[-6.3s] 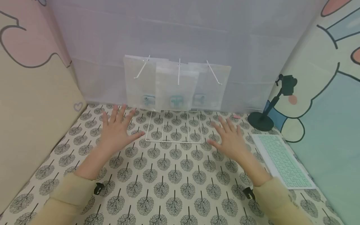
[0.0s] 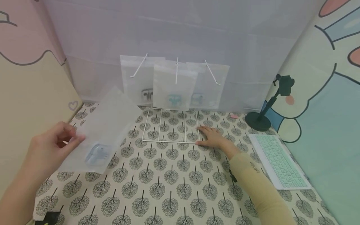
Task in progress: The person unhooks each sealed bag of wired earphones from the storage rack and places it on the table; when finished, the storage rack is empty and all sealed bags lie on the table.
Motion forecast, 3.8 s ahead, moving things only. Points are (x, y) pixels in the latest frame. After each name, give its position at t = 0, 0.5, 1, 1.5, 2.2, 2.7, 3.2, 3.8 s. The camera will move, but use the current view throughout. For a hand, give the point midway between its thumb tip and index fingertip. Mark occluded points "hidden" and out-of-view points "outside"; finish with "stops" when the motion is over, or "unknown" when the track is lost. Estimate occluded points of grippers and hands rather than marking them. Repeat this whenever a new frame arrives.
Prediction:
sealed bag of blue earphones: (102, 132) (92, 128) (86, 117) (90, 114) (97, 119) (98, 123) (102, 124) (102, 124)
left hand: (80, 137) (78, 134) (71, 124) (77, 116) (83, 121) (87, 126) (92, 113) (111, 92)

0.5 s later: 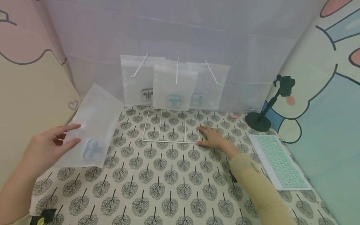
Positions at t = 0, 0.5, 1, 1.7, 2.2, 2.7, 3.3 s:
sealed bag of blue earphones: (92, 128) (86, 117) (90, 114) (97, 119) (98, 123) (102, 124) (102, 124)
left hand: (78, 134) (70, 123) (77, 115) (83, 120) (87, 126) (92, 113) (111, 91)

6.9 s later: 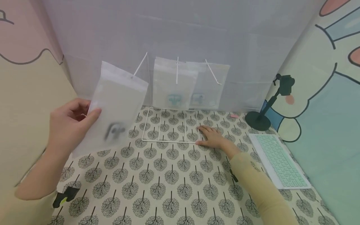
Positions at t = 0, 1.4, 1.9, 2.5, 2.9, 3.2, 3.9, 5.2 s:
sealed bag of black earphones: hidden (110, 139) (107, 142) (85, 166) (76, 177) (70, 183) (66, 181) (75, 179)

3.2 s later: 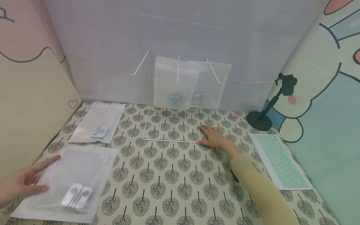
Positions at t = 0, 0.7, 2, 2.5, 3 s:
left hand: (53, 171) (50, 172) (68, 153) (102, 120) (129, 98)

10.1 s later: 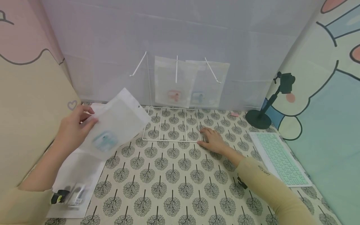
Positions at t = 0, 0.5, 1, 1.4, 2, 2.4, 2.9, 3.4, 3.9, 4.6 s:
sealed bag of teal earphones: (114, 124) (112, 131) (101, 135) (100, 144) (120, 162) (127, 170) (128, 174) stops
left hand: (95, 117) (96, 128) (90, 141) (85, 151) (103, 165) (112, 169) (113, 174) (111, 180) (114, 182) (130, 136)

